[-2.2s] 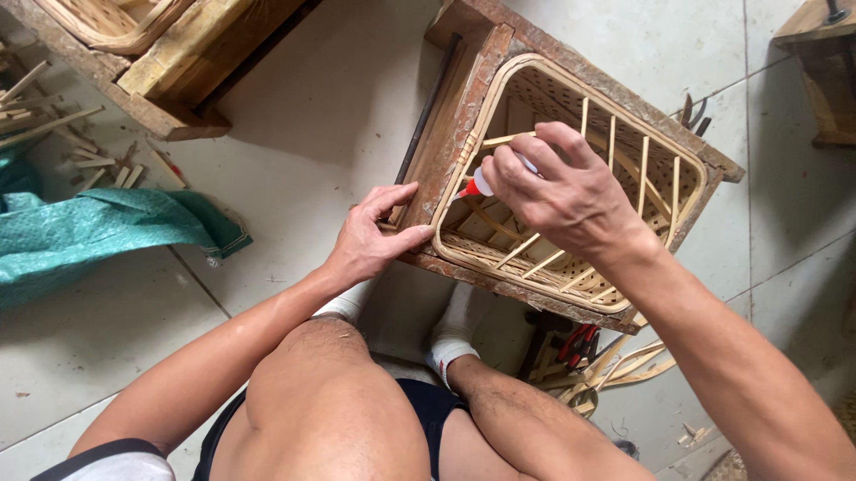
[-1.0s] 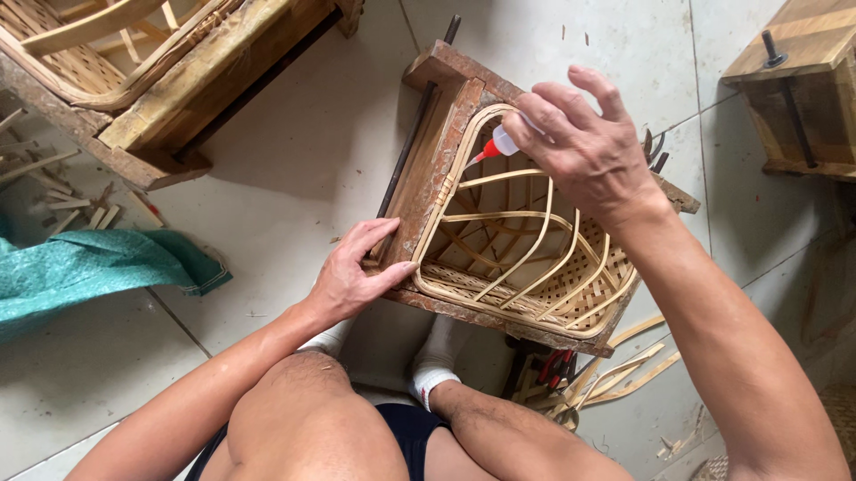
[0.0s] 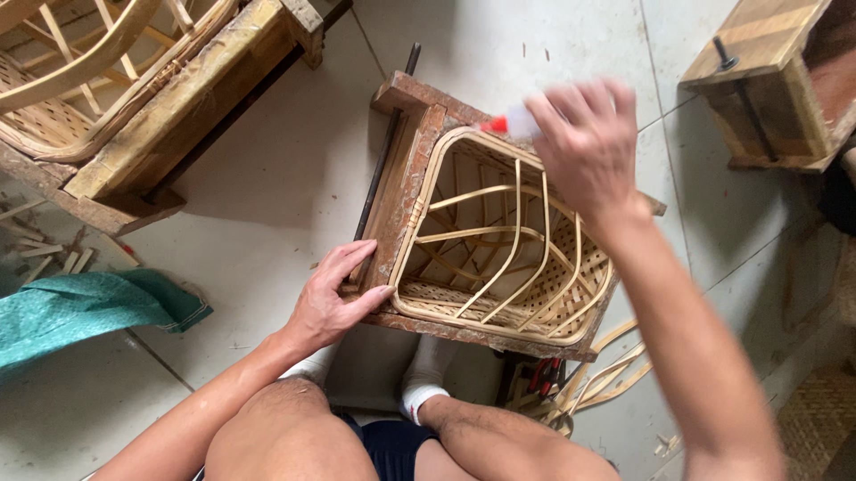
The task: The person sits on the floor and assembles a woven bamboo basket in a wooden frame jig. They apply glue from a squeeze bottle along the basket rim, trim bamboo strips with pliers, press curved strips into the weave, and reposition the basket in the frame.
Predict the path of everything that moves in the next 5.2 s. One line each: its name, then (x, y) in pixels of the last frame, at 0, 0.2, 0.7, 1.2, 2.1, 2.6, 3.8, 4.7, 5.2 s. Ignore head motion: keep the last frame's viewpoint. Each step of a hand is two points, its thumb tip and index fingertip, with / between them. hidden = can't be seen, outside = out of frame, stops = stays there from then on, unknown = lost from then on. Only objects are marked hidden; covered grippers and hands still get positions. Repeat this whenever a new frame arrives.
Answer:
glue squeeze bottle with red nozzle: (520, 123) (537, 174) (531, 163) (551, 177) (592, 199) (584, 201) (636, 226) (622, 269) (597, 288)
left hand: (385, 293)/(373, 243) (383, 290)/(372, 243) (381, 290)/(372, 243) (380, 291)/(372, 245) (373, 291)/(366, 246) (370, 290)/(363, 247) (352, 292)/(347, 250) (345, 286)/(339, 249) (335, 280)/(330, 250)
right hand: (539, 115)/(535, 103) (531, 192)/(548, 158) (533, 177)/(543, 148) (552, 181)/(566, 162) (589, 207)/(605, 187) (587, 213)/(600, 194) (638, 236)/(654, 219) (612, 278)/(619, 268) (607, 289)/(587, 288)

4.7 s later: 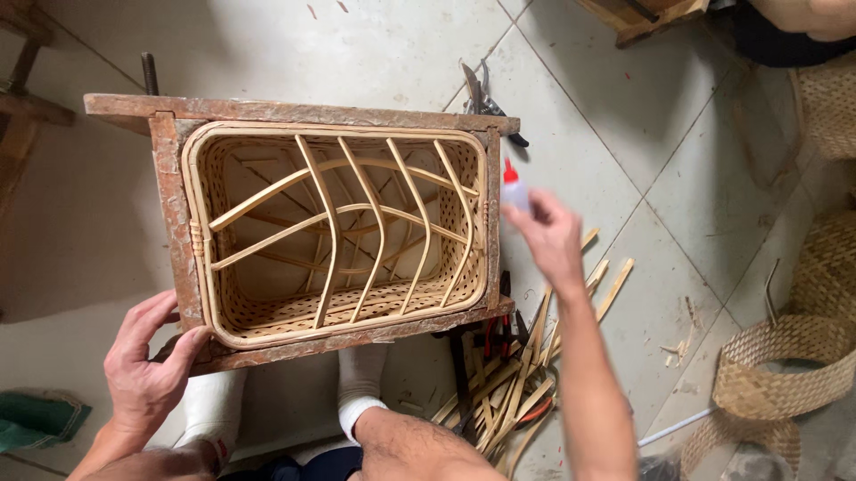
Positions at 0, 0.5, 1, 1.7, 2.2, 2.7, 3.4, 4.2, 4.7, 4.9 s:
glue squeeze bottle with red nozzle: (515, 195) (498, 225) (503, 261) (501, 304) (500, 316) (497, 337) (484, 340) (448, 344) (416, 346) (388, 342)
left hand: (205, 329)/(180, 292) (195, 325)/(176, 297) (197, 323)/(178, 297) (197, 322)/(184, 296) (197, 320)/(186, 292) (182, 279)/(175, 264) (157, 273)/(155, 258) (207, 332)/(163, 281) (205, 324)/(149, 271) (200, 319)/(172, 273)
right hand: (505, 209)/(516, 194) (505, 223)/(491, 229) (510, 258)/(494, 264) (508, 301)/(495, 305) (508, 313)/(491, 316) (486, 350)/(504, 321) (488, 351)/(491, 326) (452, 357)/(452, 330) (420, 356)/(419, 330) (395, 355)/(393, 328)

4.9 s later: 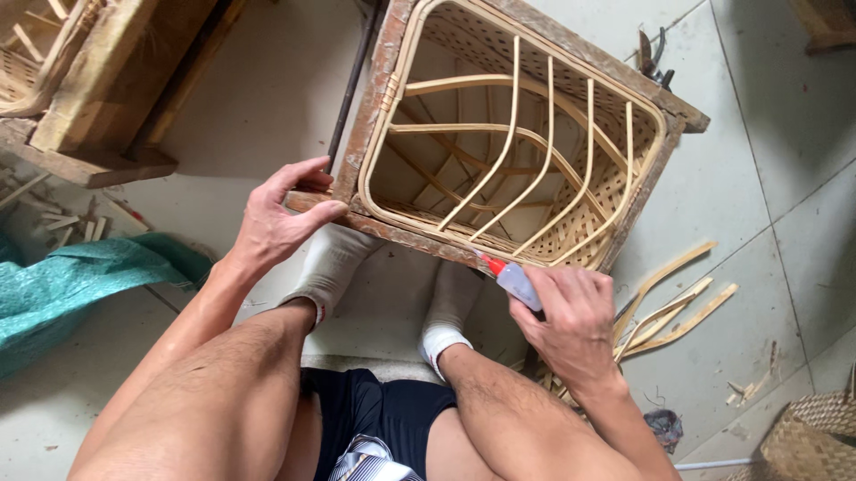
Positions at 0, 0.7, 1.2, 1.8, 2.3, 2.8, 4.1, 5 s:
glue squeeze bottle with red nozzle: (516, 283) (468, 255) (449, 248) (442, 132) (416, 112) (429, 71) outside (541, 34)
right hand: (517, 298)/(529, 270) (473, 270)/(478, 241) (453, 262)/(459, 232) (461, 130)/(442, 102) (438, 98)/(414, 79) (451, 54)/(426, 43) outside (538, 56)/(554, 8)

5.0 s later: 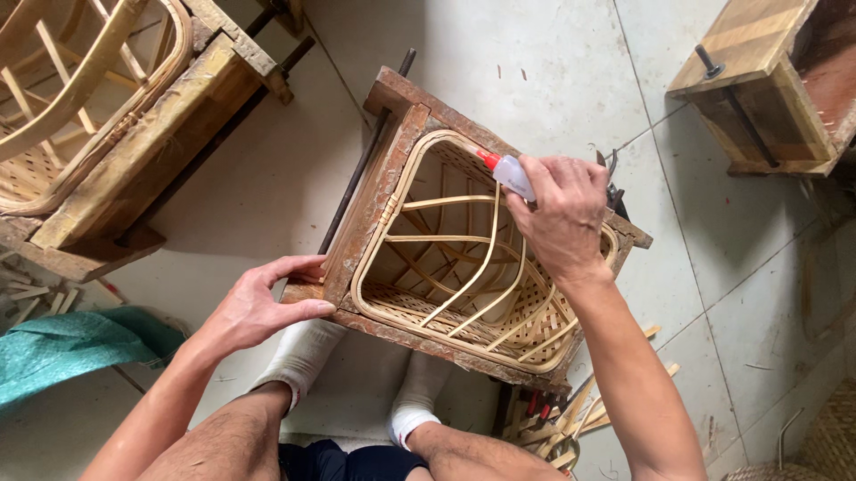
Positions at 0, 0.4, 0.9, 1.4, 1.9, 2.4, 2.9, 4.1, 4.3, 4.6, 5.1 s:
glue squeeze bottle with red nozzle: (512, 175) (526, 189) (536, 200) (569, 221) (626, 263) (607, 254) (565, 327) (434, 363) (427, 360) (486, 373) (485, 388)
left hand: (327, 310)/(323, 260) (325, 311)/(322, 261) (323, 310)/(321, 261) (317, 310)/(317, 265) (311, 308)/(310, 267) (299, 302)/(293, 265) (322, 318)/(304, 276) (349, 334)/(341, 286) (349, 333)/(339, 283) stops
right hand: (509, 189)/(523, 160) (521, 200)/(537, 174) (535, 212)/(550, 189) (565, 236)/(584, 212) (610, 275)/(637, 252) (602, 268)/(623, 246) (555, 336)/(578, 315) (437, 376)/(443, 348) (431, 374)/(434, 344) (483, 387)/(494, 360) (486, 402)/(498, 378)

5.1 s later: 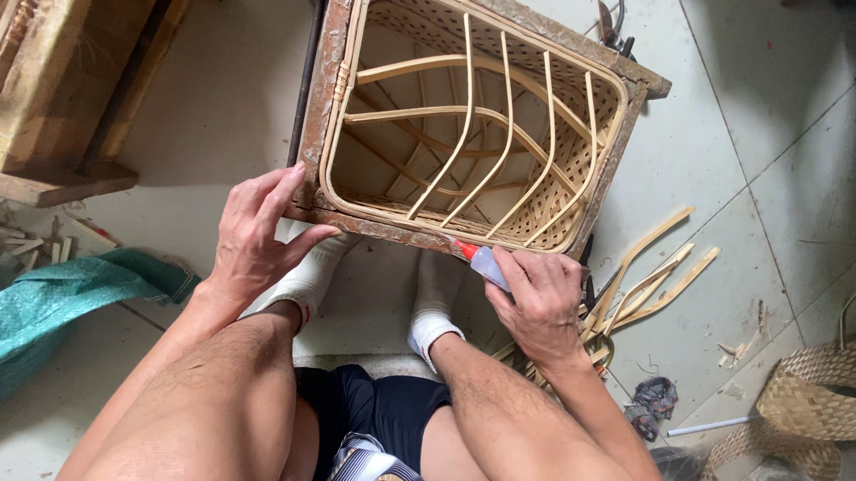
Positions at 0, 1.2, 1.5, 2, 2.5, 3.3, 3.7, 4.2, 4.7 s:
glue squeeze bottle with red nozzle: (488, 266) (551, 286) (561, 288) (579, 291) (582, 296) (569, 288) (591, 246) (589, 231) (603, 202)
left hand: (331, 232)/(299, 167) (327, 236)/(294, 168) (326, 235)/(292, 167) (322, 234)/(290, 167) (315, 233)/(285, 170) (310, 235)/(281, 169) (310, 236)/(278, 169) (305, 240)/(275, 173) (306, 242)/(275, 174)
right hand: (492, 281)/(499, 251) (550, 298)/(564, 271) (560, 301)/(573, 275) (580, 303)/(592, 279) (577, 304)/(577, 293) (579, 287)/(563, 290) (596, 251)/(582, 248) (599, 228)/(582, 232) (616, 199)/(592, 202)

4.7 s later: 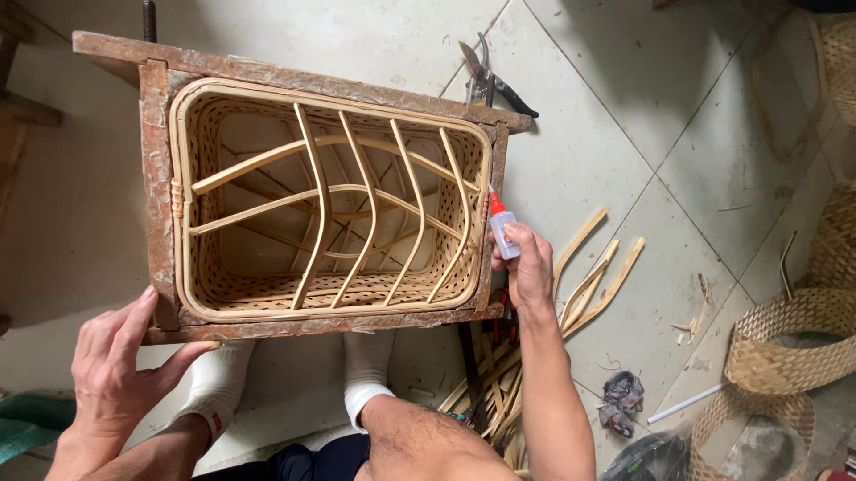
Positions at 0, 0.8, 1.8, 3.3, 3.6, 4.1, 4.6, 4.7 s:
glue squeeze bottle with red nozzle: (504, 231) (512, 144) (480, 142) (378, 108) (354, 102) (338, 94) (247, 48) (228, 54)
left hand: (208, 342)/(148, 290) (211, 341)/(153, 288) (214, 343)/(157, 286) (216, 330)/(154, 264) (216, 331)/(154, 265) (218, 331)/(156, 261) (174, 246)/(180, 225) (182, 245)/(184, 225)
right hand: (513, 228)/(496, 232) (516, 160)/(523, 127) (487, 155)/(489, 124) (381, 126)/(379, 88) (362, 116)/(354, 80) (349, 110)/(338, 73) (263, 39)/(229, 14) (244, 34)/(206, 19)

